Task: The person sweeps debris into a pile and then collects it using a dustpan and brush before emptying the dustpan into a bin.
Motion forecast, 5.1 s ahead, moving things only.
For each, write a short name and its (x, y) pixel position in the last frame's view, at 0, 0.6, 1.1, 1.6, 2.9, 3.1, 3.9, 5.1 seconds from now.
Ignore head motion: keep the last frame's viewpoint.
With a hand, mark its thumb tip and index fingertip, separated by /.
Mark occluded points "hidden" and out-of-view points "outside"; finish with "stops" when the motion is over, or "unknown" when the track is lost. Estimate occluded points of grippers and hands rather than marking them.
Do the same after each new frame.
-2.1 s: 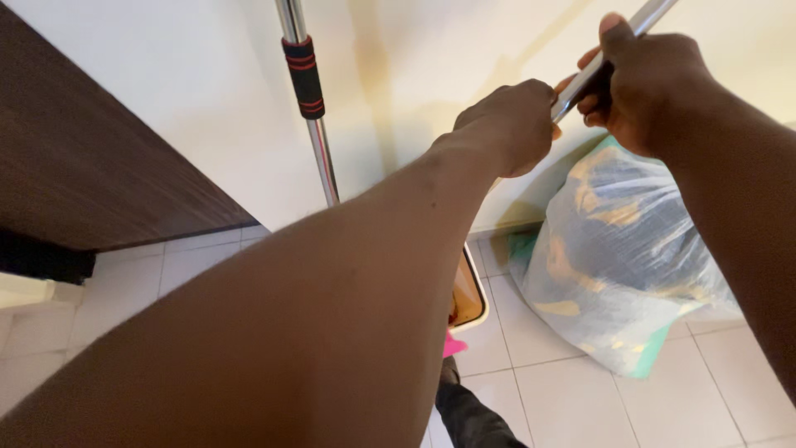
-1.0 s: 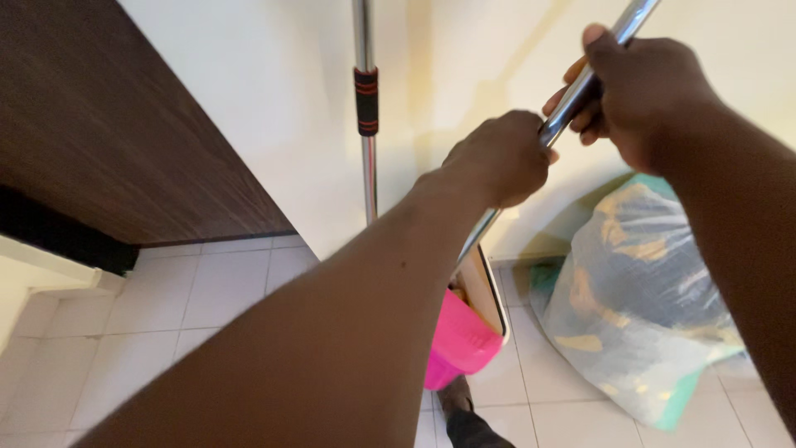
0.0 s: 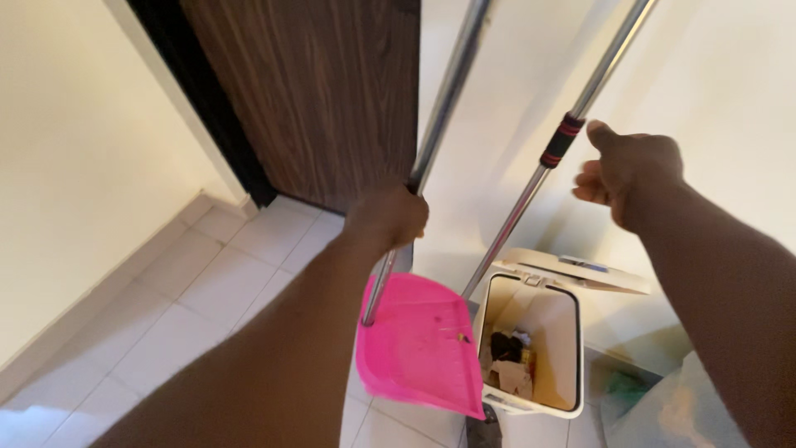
pink long-handled dustpan: (418, 342) (394, 347) (376, 332) (354, 347) (307, 374) (261, 435) outside outside
green broom with metal handle: (545, 172) (517, 168) (481, 208) (481, 251) (431, 314) (386, 370) outside hidden
left hand: (416, 211)/(416, 222) (344, 240)/(345, 245) (315, 221)/(322, 233) (311, 222)/(309, 228) (220, 290)/(221, 299) (145, 385)/(149, 386) outside outside
right hand: (591, 123)/(595, 153) (531, 111)/(553, 126) (488, 153)/(493, 160) (489, 197)/(494, 202) (431, 232)/(441, 237) (372, 283)/(390, 285) outside unknown

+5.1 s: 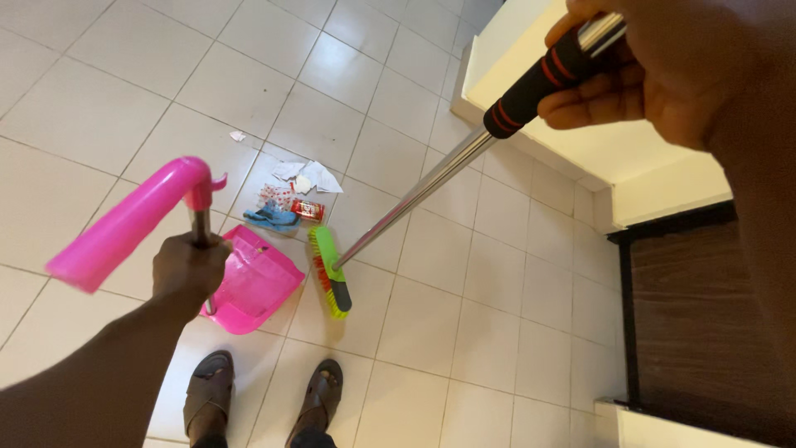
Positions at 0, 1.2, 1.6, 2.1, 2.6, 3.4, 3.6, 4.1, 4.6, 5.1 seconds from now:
pink long-handled dustpan: (252, 280) (261, 250) (309, 214) stops
green broom with metal handle: (483, 137) (497, 92) (536, 41) outside outside outside (370, 3) outside (392, 18) (477, 28)
left hand: (229, 247)/(222, 250) (257, 282)/(248, 282) (344, 178)/(344, 179) outside outside (355, 12)/(354, 13) (368, 32)/(372, 29) (448, 28)/(449, 25) (388, 52)/(393, 46) (456, 60)/(458, 64)
right hand: (566, 1)/(568, 52) outside/(579, 5) outside outside unknown

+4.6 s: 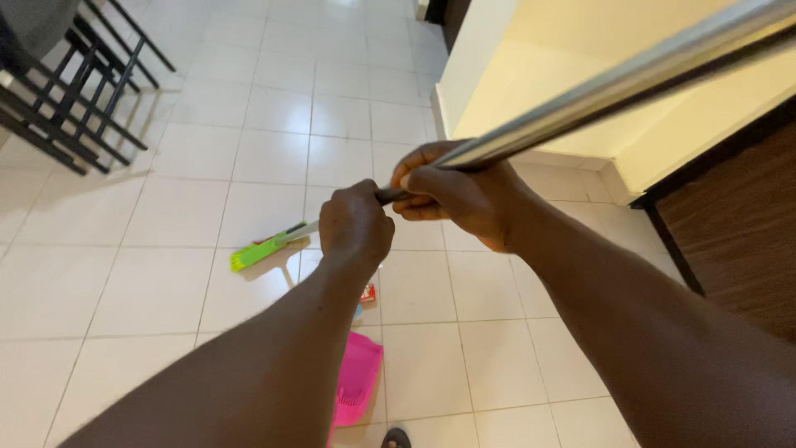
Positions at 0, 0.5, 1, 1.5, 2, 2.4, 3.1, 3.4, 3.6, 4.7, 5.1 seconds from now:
pink long-handled dustpan: (356, 377) (356, 377) (356, 377) (356, 377) (356, 377) (356, 377) (356, 377) (356, 377) (356, 377) (358, 397) (317, 426)
green broom with metal handle: (373, 202) (463, 182) (453, 129) (471, 188) (472, 219) (496, 242) (546, 251) (548, 226) (477, 248) (396, 328) (412, 384)
pile of paper scraps and wrappers: (367, 295) (367, 295) (367, 295) (367, 295) (367, 295) (368, 308) (371, 369) (376, 377) (376, 377) outside outside
left hand: (378, 215)/(380, 205) (449, 199)/(451, 197) (455, 142)/(457, 138) (446, 196)/(468, 188) (469, 232)/(472, 219) (491, 249)/(495, 242) (537, 264)/(523, 264) (537, 240)/(526, 239) (496, 243)/(469, 250) (342, 381)/(316, 339) (364, 422)/(330, 390)
right hand: (407, 177)/(399, 185) (513, 136)/(501, 151) (482, 101)/(476, 110) (487, 167)/(490, 176) (500, 203)/(496, 210) (536, 224)/(528, 230) (623, 190)/(607, 216) (667, 158)/(637, 180) (539, 212)/(521, 224) (410, 291)/(421, 291) (448, 339)/(455, 355)

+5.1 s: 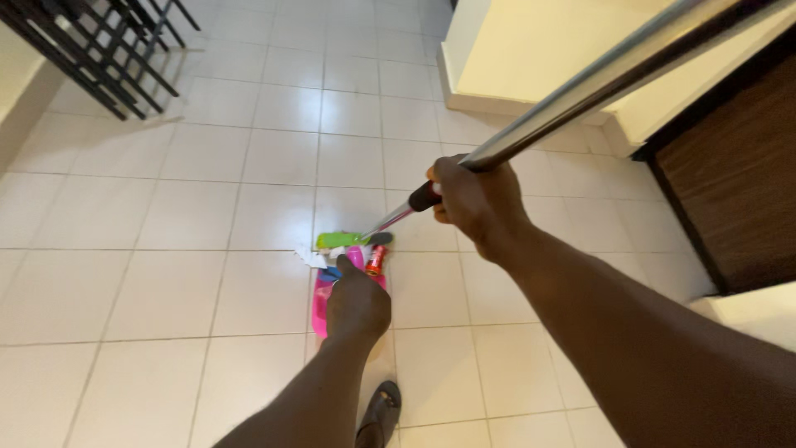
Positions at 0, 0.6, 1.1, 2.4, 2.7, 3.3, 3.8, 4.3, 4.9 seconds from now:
pink long-handled dustpan: (328, 299) (336, 330) (338, 386) outside outside outside outside (385, 430) outside
green broom with metal handle: (407, 209) (439, 251) (398, 204) (443, 361) (533, 418) (423, 265) (431, 301) (535, 334) (395, 213)
pile of paper scraps and wrappers: (343, 263) (354, 358) (333, 367) outside outside outside outside outside outside
left hand: (368, 285)/(340, 263) (385, 289)/(361, 271) (395, 352)/(352, 324) (416, 382)/(374, 371) (418, 382)/(380, 378) (418, 442)/(362, 422) (399, 401)/(357, 389) (387, 392)/(361, 398) (387, 413)/(362, 399)
right hand: (435, 172)/(441, 185) (486, 175)/(477, 190) (442, 147)/(436, 157) (469, 303)/(467, 304) (607, 328)/(579, 322) (474, 204)/(470, 205) (452, 248)/(455, 250) (612, 215)/(589, 217) (432, 165)/(426, 163)

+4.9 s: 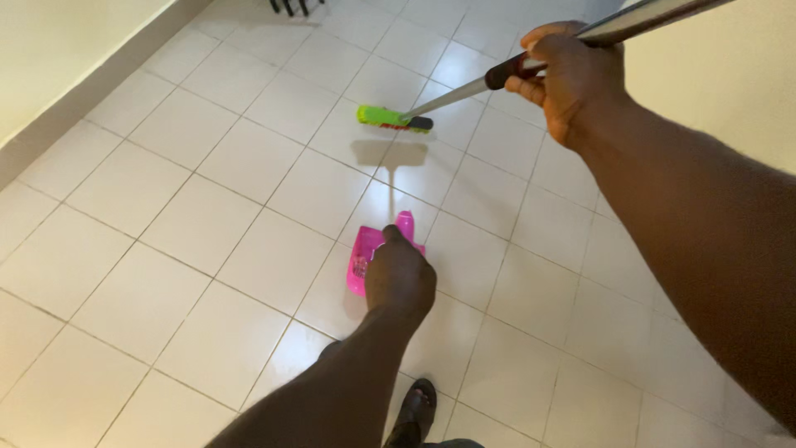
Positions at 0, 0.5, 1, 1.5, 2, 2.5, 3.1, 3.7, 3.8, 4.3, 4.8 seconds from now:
pink long-handled dustpan: (368, 261) (364, 251) (381, 256) (385, 260) (382, 264) (410, 271) (398, 284) (371, 324) (356, 338) (342, 347) (353, 366)
green broom with metal handle: (483, 83) (446, 110) (496, 196) (596, 172) (533, 152) (549, 188) (546, 257) (589, 249) (546, 220) (443, 182) (477, 330)
pile of paper scraps and wrappers: (364, 263) (364, 252) (381, 256) (384, 261) (384, 267) hidden hidden (361, 333) (348, 345) (332, 359) (331, 387)
left hand: (410, 257)/(395, 243) (416, 263)/(400, 243) (426, 259)/(412, 246) (427, 276)/(417, 262) (421, 290)/(413, 270) (427, 277)/(412, 261) (446, 272)/(425, 257) (411, 331)/(396, 314) (401, 344)/(385, 331) (379, 369)/(362, 352) (389, 358)/(370, 341)
right hand: (531, 43)/(526, 43) (476, 75)/(481, 86) (549, 159)/(547, 182) (756, 88)/(742, 106) (578, 104)/(576, 130) (595, 158)/(598, 167) (610, 227)/(588, 240) (751, 186)/(724, 203) (672, 161)/(653, 174) (482, 141)/(483, 144) (535, 306)/(519, 308)

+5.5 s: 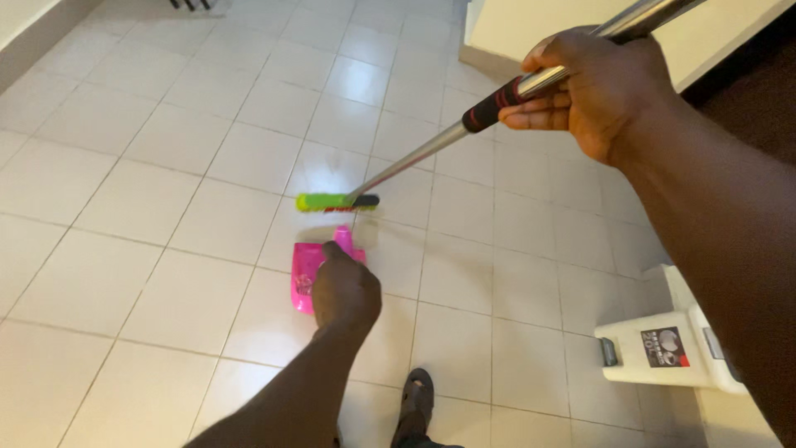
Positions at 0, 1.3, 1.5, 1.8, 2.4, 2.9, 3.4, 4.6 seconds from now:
pink long-handled dustpan: (312, 274) (337, 299) (331, 296) (308, 312) (326, 278) (314, 274) (308, 236) (298, 210)
green broom with metal handle: (461, 128) (511, 165) (444, 133) (372, 141) (441, 162) (450, 15) (391, 24) (349, 71)
pile of paper scraps and wrappers: (305, 285) (333, 308) (325, 307) (305, 323) hidden hidden hidden hidden
left hand: (353, 264)/(338, 257) (380, 286)/(362, 277) (373, 286)/(352, 276) (354, 289)/(333, 280) (358, 262)/(328, 267) (337, 251)/(317, 251) (328, 223)/(308, 220) (330, 165)/(308, 166)
right hand: (542, 48)/(538, 65) (621, 56)/(609, 77) (508, 57)/(507, 69) (384, 85)/(393, 103) (478, 60)/(473, 73) outside outside outside/(362, 4)

